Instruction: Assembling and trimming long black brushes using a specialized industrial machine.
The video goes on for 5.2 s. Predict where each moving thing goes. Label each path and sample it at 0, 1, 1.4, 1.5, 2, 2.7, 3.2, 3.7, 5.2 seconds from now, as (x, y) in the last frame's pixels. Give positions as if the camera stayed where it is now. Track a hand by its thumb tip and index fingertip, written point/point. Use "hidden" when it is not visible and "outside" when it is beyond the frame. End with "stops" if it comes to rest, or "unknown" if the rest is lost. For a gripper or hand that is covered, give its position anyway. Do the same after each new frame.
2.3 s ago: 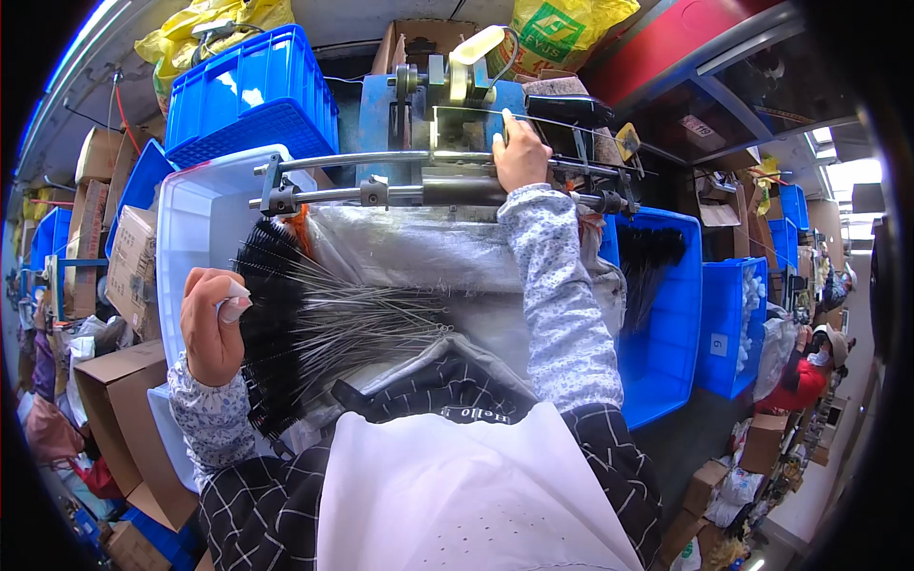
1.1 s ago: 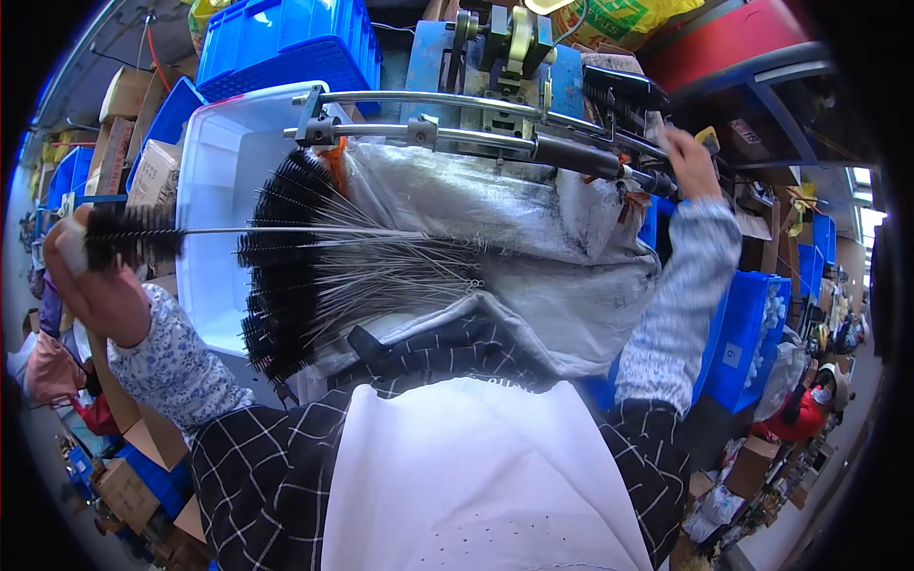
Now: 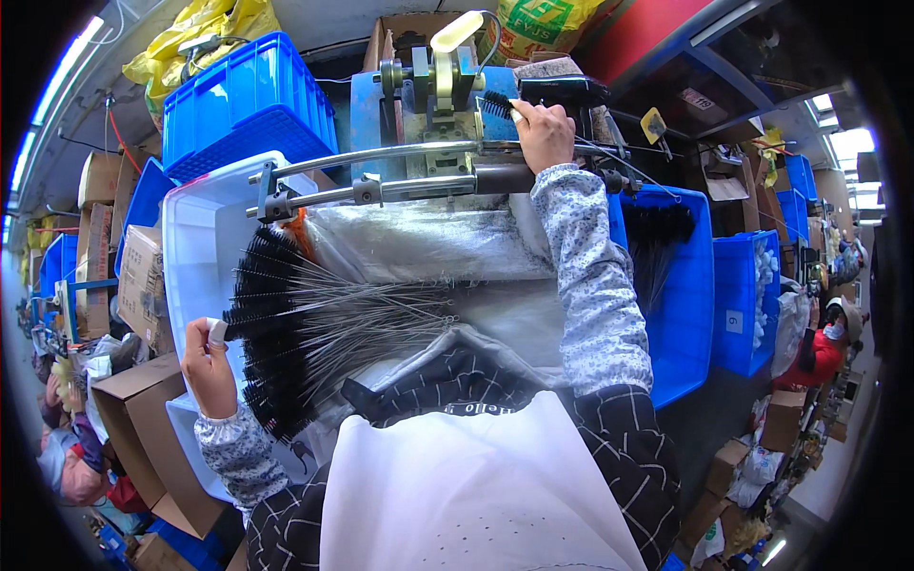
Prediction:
black wire-handled brush: (550, 128) (524, 102) (489, 98) (473, 98) (529, 104) (496, 292) stops
black wire-handled brush: hidden (260, 338) (258, 336) (261, 331) (262, 310) (371, 262) (552, 138) (544, 119) (486, 101)
black wire-handled brush: hidden hidden hidden hidden hidden hidden hidden (280, 301) (242, 319)
sliding metal machine carriage: (511, 178) (482, 178) (455, 178) (437, 179) (496, 177) (505, 179) (505, 179) (505, 179) (443, 181)
left hand: (214, 330)/(213, 329) (135, 347)/(135, 326) (128, 348)/(134, 327) (135, 339)/(142, 320) (146, 321)/(147, 303) (274, 252)/(274, 240) (242, 320)/(235, 316) (181, 316)/(179, 310) (119, 329)/(117, 308)
right hand: (518, 115)/(516, 103) (511, 123)/(518, 99) (488, 122)/(493, 98) (471, 122)/(478, 98) (520, 121)/(527, 100) (540, 228)/(524, 217) (517, 120)/(515, 106) (514, 112)/(505, 97) (482, 121)/(487, 97)

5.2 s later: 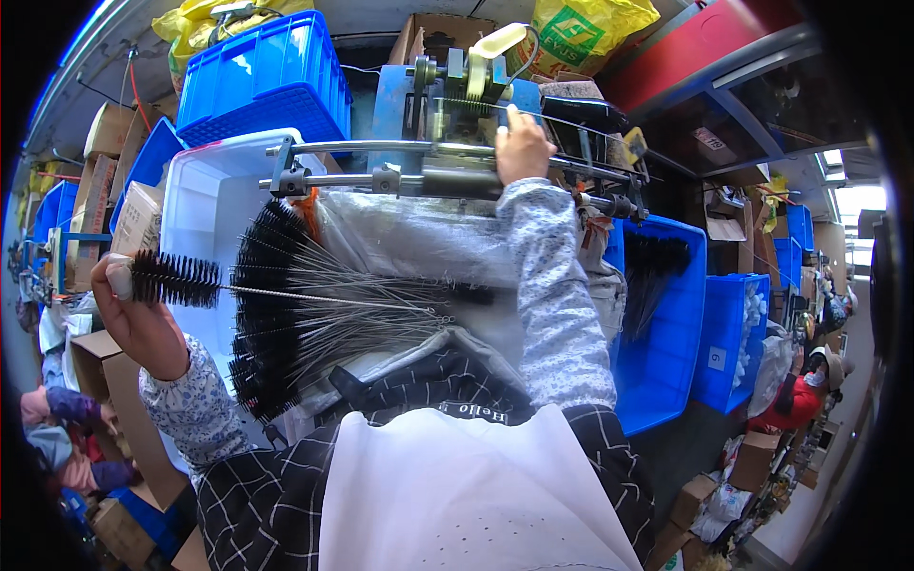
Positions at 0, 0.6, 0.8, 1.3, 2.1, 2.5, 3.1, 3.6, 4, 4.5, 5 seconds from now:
black wire-handled brush: (511, 111) (566, 121) (556, 215) hidden hidden hidden hidden hidden hidden hidden hidden
black wire-handled brush: (243, 288) (322, 266) (364, 262) (562, 160) (562, 135) (554, 124) (548, 116) (492, 106) (546, 118) (587, 137) hidden
black wire-handled brush: hidden hidden hidden hidden hidden (255, 265) (236, 277) (237, 281) (234, 270) (320, 251) (458, 255)
sliding metal machine carriage: (463, 181) (517, 188) (517, 188) (517, 188) (517, 188) (517, 188) (501, 185) (443, 181) (499, 184) (521, 189) (521, 189)
left hand: (113, 279)/(114, 257) (205, 234)/(212, 218) (256, 218)/(260, 215) (251, 256)/(242, 237) (229, 270)/(223, 271) (148, 258)/(150, 249) (107, 281)/(109, 263) (105, 286)/(108, 266) (109, 279)/(109, 264) (198, 223)/(199, 201) (293, 273)/(285, 253)
right hand: (504, 130)/(513, 108) (573, 126)/(567, 120) (590, 212)/(578, 196) (522, 148)/(519, 134) (536, 127)/(526, 110) (529, 122)/(518, 108) (536, 135)/(545, 115) (488, 125)/(495, 106) (532, 134)/(540, 115) (597, 153)/(592, 141) (452, 224)/(435, 215)

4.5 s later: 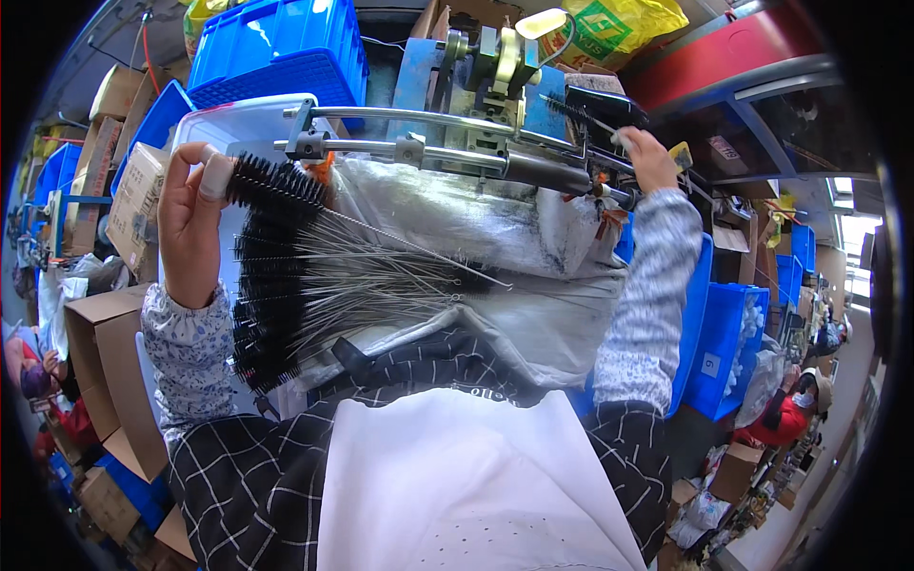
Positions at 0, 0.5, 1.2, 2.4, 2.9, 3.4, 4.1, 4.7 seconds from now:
black wire-handled brush: (340, 214) (480, 231) (586, 121) (519, 87) (584, 110) (578, 185) hidden hidden
black wire-handled brush: hidden hidden (304, 253) (242, 260) (257, 248) (340, 220) (583, 139) (580, 107)
sliding metal machine carriage: (548, 173) (548, 173) (548, 173) (465, 158) (537, 172) stops
left hand: (211, 175)/(214, 152) (307, 236)/(299, 215) (212, 240)/(212, 241) (109, 229)/(108, 207) (121, 219)/(125, 197) (222, 167)/(235, 160) (240, 226)/(231, 227) (209, 210)/(209, 211)
right hand: (620, 147)/(615, 134) (477, 200)/(460, 189) (561, 113)/(553, 96) (515, 108)/(525, 90) (573, 123)/(579, 107) (616, 197)/(608, 178) (556, 118)/(557, 106) (556, 107)/(550, 88)

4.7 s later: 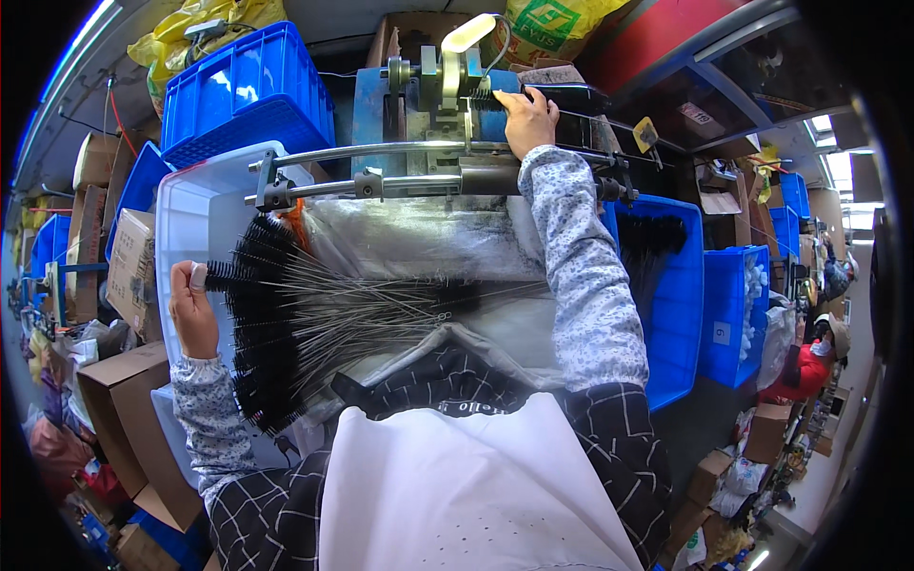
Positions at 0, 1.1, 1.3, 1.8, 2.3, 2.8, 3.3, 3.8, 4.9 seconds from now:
black wire-handled brush: (534, 106) (471, 100) (525, 106) (563, 126) hidden hidden hidden hidden hidden
black wire-handled brush: (286, 284) (256, 279) (197, 286) (290, 261) (451, 213) (542, 133) (531, 105) (523, 105) (547, 105)
black wire-handled brush: hidden hidden hidden hidden hidden hidden (220, 257) (224, 263) (261, 248)
sliding metal machine carriage: (500, 180) (431, 181) (483, 180) (499, 180) (499, 180) (499, 180) (499, 180) (479, 179) (504, 178)
left hand: (195, 272)/(196, 273) (152, 267)/(154, 257) (76, 308)/(80, 284) (157, 234)/(170, 220) (291, 247)/(289, 237) (227, 253)/(223, 255) (108, 258)/(112, 237) (101, 264)/(106, 245) (152, 251)/(148, 223)
right hand: (511, 110)/(501, 92) (471, 119)/(476, 100) (517, 124)/(522, 102) (578, 145)/(570, 135) (441, 201)/(431, 189) (511, 121)/(507, 107) (515, 114)/(499, 94) (513, 127)/(520, 104) (548, 111)/(550, 100)

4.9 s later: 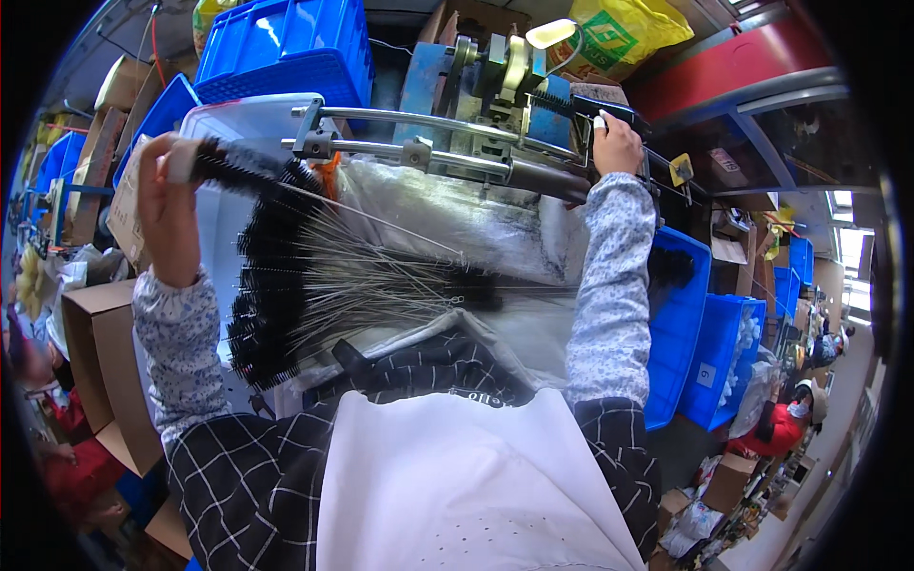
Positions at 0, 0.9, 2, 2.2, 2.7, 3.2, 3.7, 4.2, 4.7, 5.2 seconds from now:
black wire-handled brush: (297, 191) (595, 161) (586, 120) (565, 111) (525, 96) (600, 121) hidden hidden hidden hidden
black wire-handled brush: hidden hidden (237, 213) (219, 223) (241, 213) (271, 197) (434, 198) (593, 155) (590, 138) (590, 136)
sliding metal machine carriage: (548, 180) (548, 180) (533, 177) (514, 172) (473, 163) (554, 181) stops
left hand: (178, 168)/(181, 138) (239, 216)/(238, 205) (130, 201)/(132, 183) (96, 218)/(100, 195) (113, 200)/(119, 178) (154, 177)/(151, 146) (331, 149)/(338, 143) (250, 266)/(245, 260) (244, 269)/(237, 272) (178, 226)/(182, 216)
right hand: (596, 126)/(599, 116) (559, 134)/(561, 121) (569, 134)/(581, 115) (555, 130)/(566, 110) (525, 114)/(530, 98) (599, 125)/(601, 117) (539, 223)/(526, 211) (565, 132)/(567, 119) (565, 123)/(562, 108) (560, 118)/(558, 107)

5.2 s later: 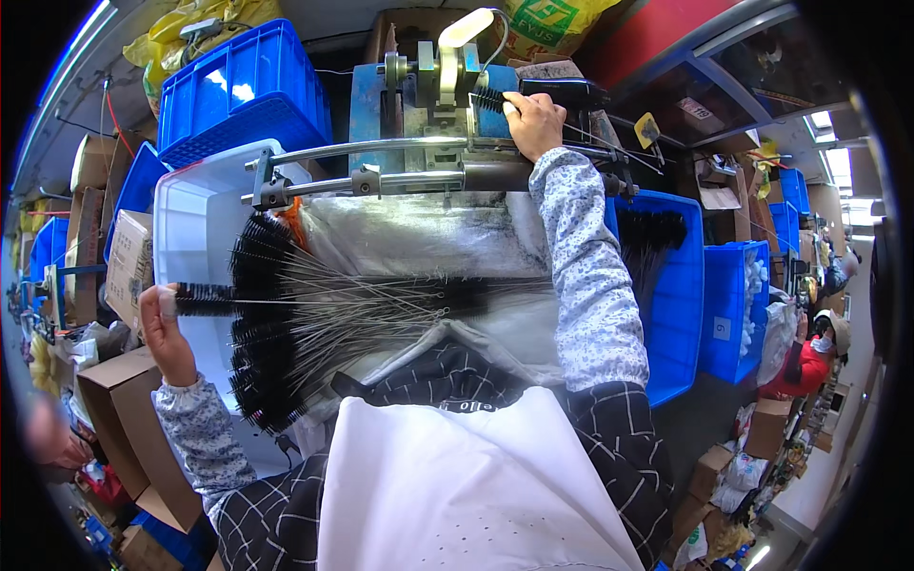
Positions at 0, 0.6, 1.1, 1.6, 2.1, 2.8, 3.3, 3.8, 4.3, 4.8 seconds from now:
black wire-handled brush: (543, 118) (540, 115) (548, 172) (551, 195) (549, 122) (549, 114) (546, 108) (549, 107) (548, 102) (520, 101)
black wire-handled brush: (260, 301) (297, 306) hidden hidden hidden hidden hidden hidden hidden hidden
sliding metal machine carriage: (501, 176) (501, 176) (501, 176) (501, 176) (501, 176) (501, 176) (501, 176) (501, 176) (501, 176) (479, 175)
left hand: (165, 299)/(166, 288) (212, 299)/(210, 290) (408, 199)/(402, 181) (485, 192)/(476, 180) (475, 182)/(470, 166) (473, 182)/(472, 167) (475, 181)/(472, 165) (468, 181)/(469, 165) (470, 182)/(468, 163) (237, 242)/(230, 233)
right hand: (508, 108)/(504, 97) (501, 95)/(502, 93) (520, 160)/(512, 162) (530, 186)/(512, 193) (516, 116)/(514, 102) (519, 108)/(513, 97) (507, 105)/(505, 96) (526, 105)/(510, 94) (531, 121)/(547, 93) (512, 121)/(519, 98)

